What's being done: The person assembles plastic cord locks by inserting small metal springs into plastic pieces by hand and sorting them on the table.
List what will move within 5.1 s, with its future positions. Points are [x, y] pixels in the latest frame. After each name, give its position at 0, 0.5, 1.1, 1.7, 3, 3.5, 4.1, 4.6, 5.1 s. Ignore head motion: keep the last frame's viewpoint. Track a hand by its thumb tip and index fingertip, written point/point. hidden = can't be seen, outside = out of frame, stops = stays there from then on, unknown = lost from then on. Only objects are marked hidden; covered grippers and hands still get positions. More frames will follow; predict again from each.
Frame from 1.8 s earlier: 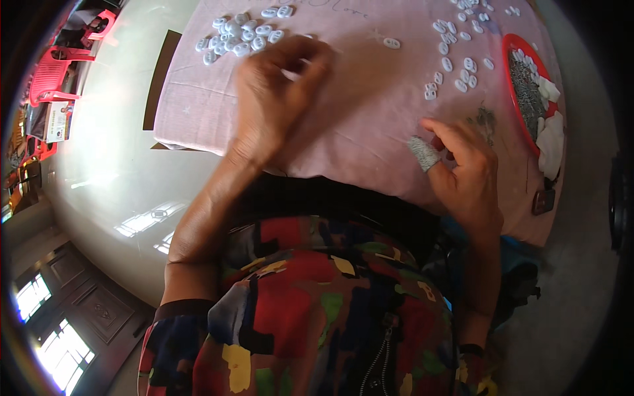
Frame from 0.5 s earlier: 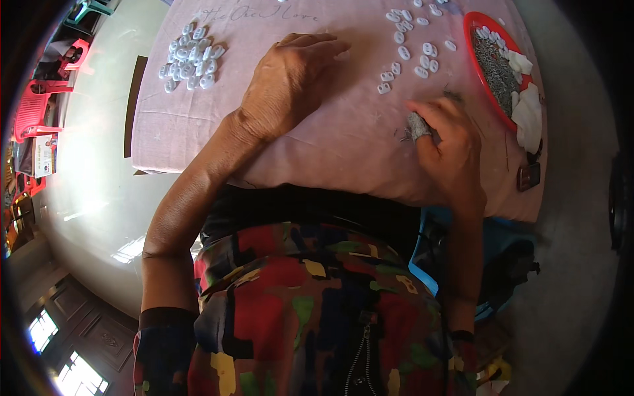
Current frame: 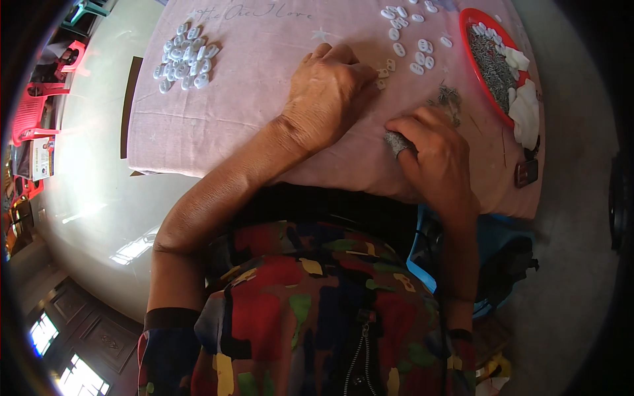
small white cord lock plunger: [381, 84] [382, 96] [376, 129] [370, 122] [369, 130] [369, 132] [364, 140] [354, 124] [355, 127]
small metal spring: hidden hidden hidden [381, 131] [376, 138] [374, 139] [367, 135] [361, 131] [356, 124]
left hand: [369, 90]/[373, 75] [374, 98]/[371, 94] [368, 132]/[372, 126] [361, 122]/[365, 115] [361, 135]/[366, 125] [360, 137]/[366, 127] [359, 147]/[364, 137] [350, 127]/[354, 120] [350, 133]/[354, 125]
right hand: [411, 144]/[399, 126] [419, 137]/[412, 118] [399, 143]/[393, 125] [398, 147]/[391, 130] [395, 156]/[389, 138] [390, 155]/[387, 138] [386, 158]/[381, 143] [382, 146]/[376, 126] [375, 147]/[373, 133]

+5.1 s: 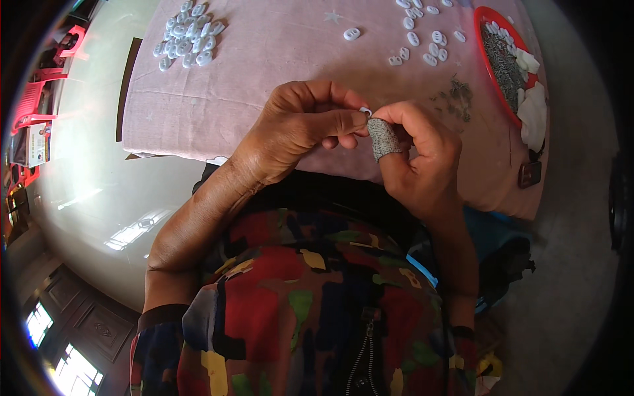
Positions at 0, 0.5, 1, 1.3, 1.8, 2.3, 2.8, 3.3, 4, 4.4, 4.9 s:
white oval cord lock housing: [352, 34] [352, 34] [374, 62] [388, 80] [387, 108] [381, 111] [377, 111] [375, 112] [369, 112] [369, 110] [367, 102]
small white cord lock plunger: [366, 112] [352, 94] [350, 90] [349, 91] [361, 99] [360, 102] [357, 102] [356, 102] [360, 103] [363, 102] [360, 97]
small metal spring: [366, 109] [362, 102] [359, 97] [359, 95] [372, 105] [369, 107] [366, 107] [364, 108] hidden hidden hidden
left hand: [359, 118]/[364, 110] [343, 99]/[349, 91] [341, 96]/[348, 85] [339, 97]/[345, 87] [354, 102]/[357, 95] [354, 109]/[356, 97] [351, 108]/[353, 96] [349, 108]/[351, 95] [350, 106]/[356, 100] stops
right hand: [385, 134]/[384, 119] [384, 40]/[361, 19] [386, 75]/[375, 63] [396, 84]/[388, 74] [398, 110]/[386, 99] [393, 115]/[383, 101] [392, 117]/[382, 101] [391, 118]/[379, 102] [387, 120]/[374, 102] [390, 120]/[375, 99] [384, 112]/[373, 92]

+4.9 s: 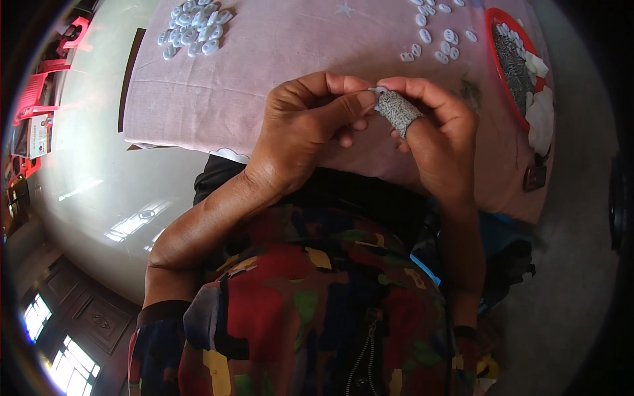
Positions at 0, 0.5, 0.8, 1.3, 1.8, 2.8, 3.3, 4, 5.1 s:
white oval cord lock housing: [380, 96] [377, 106] [383, 93] [390, 106] [386, 110] [377, 113] [377, 112] hidden [236, 30]
small white cord lock plunger: [406, 56] [406, 56] [406, 56] [406, 56] [406, 56] [406, 56] [406, 56] [406, 56] [383, 71]
left hand: [366, 98]/[371, 94] [373, 86]/[373, 90] [374, 86]/[376, 90] [379, 93]/[380, 103] [381, 100]/[381, 107] [372, 104]/[374, 110] [361, 93]/[364, 100] [324, 28]/[333, 13] [374, 73]/[374, 70]
right hand: [397, 108]/[385, 87] [402, 110]/[386, 88] [381, 118]/[390, 81] [390, 124]/[395, 87] [392, 119]/[399, 109] [390, 113]/[398, 116] [388, 120]/[396, 116] [445, 115]/[434, 94] [433, 138]/[420, 115]

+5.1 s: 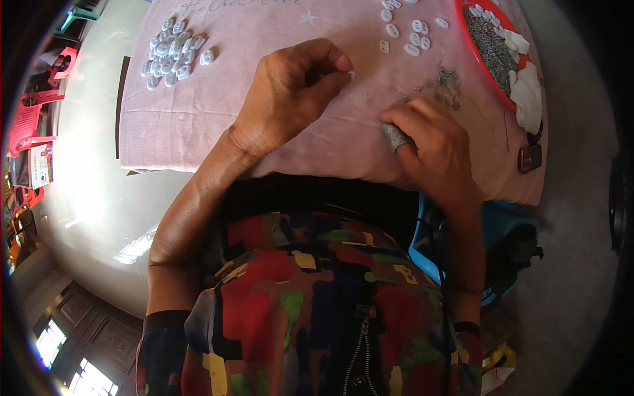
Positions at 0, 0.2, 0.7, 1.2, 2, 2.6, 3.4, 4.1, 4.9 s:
small white cord lock plunger: [351, 74] [342, 83] [337, 99] [335, 99] hidden hidden [330, 91] [330, 91] [363, 120]
left hand: [343, 78]/[343, 75] [334, 85]/[338, 78] [323, 101]/[332, 91] [327, 106]/[337, 95] [380, 114]/[389, 105] [384, 116]/[385, 115] [380, 112]/[384, 115] [322, 89]/[318, 74] [360, 119]/[362, 111]
right hand: [412, 133]/[396, 112] [429, 127]/[412, 104] [420, 148]/[402, 123] [410, 133]/[398, 115] [417, 126]/[405, 110] [412, 117]/[409, 107] [402, 135]/[402, 110] [400, 128]/[402, 116] [394, 132]/[391, 119]

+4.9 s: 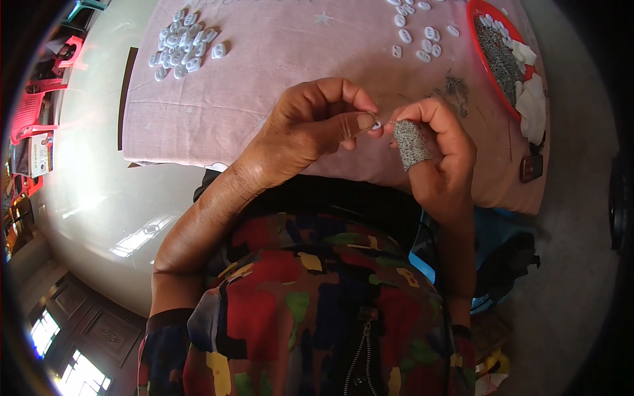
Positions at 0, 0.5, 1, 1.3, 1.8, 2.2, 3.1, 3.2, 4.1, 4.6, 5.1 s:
small white cord lock plunger: [375, 123] [376, 120] [375, 119] [375, 121] [368, 124] [355, 112] [353, 101] [353, 100] [355, 103] stops
small metal spring: [389, 123] [386, 123] [385, 122] [384, 123] [373, 116] [363, 111] [362, 103] [363, 101] [366, 108] [362, 109] hidden
white oval cord lock housing: [423, 56] [423, 56] [423, 56] [423, 56] [423, 56] [423, 56] [385, 88] [386, 85] [379, 109] [374, 112] [372, 112]
left hand: [372, 121]/[374, 113] [372, 125]/[380, 111] [374, 125]/[380, 110] [373, 126]/[381, 110] [361, 128]/[369, 117] [350, 109]/[356, 101] [347, 101]/[353, 92] [346, 101]/[353, 92] [352, 106]/[357, 92] [350, 110]/[353, 95] unknown
right hand: [404, 136]/[401, 123] [397, 137]/[399, 123] [396, 138]/[397, 122] [393, 138]/[396, 122] [381, 135]/[382, 120] [399, 110]/[390, 90] [398, 94]/[386, 74] [395, 93]/[384, 72] [391, 118]/[377, 96] [391, 122]/[373, 95] [386, 121]/[373, 95]

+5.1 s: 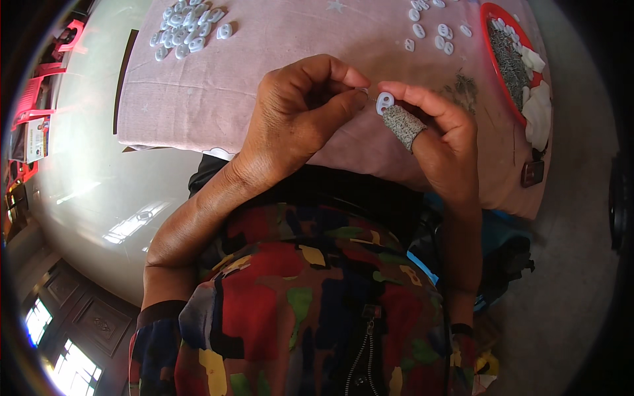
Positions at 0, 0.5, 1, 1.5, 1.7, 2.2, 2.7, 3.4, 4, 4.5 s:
right hand: [397, 114]/[386, 86] [401, 120]/[384, 86] [400, 117]/[385, 89] [393, 109]/[379, 86] [395, 103]/[381, 79] [387, 118]/[388, 81] [387, 119]/[387, 81] [390, 108]/[391, 99] [385, 112]/[393, 106] [386, 109]/[392, 109]

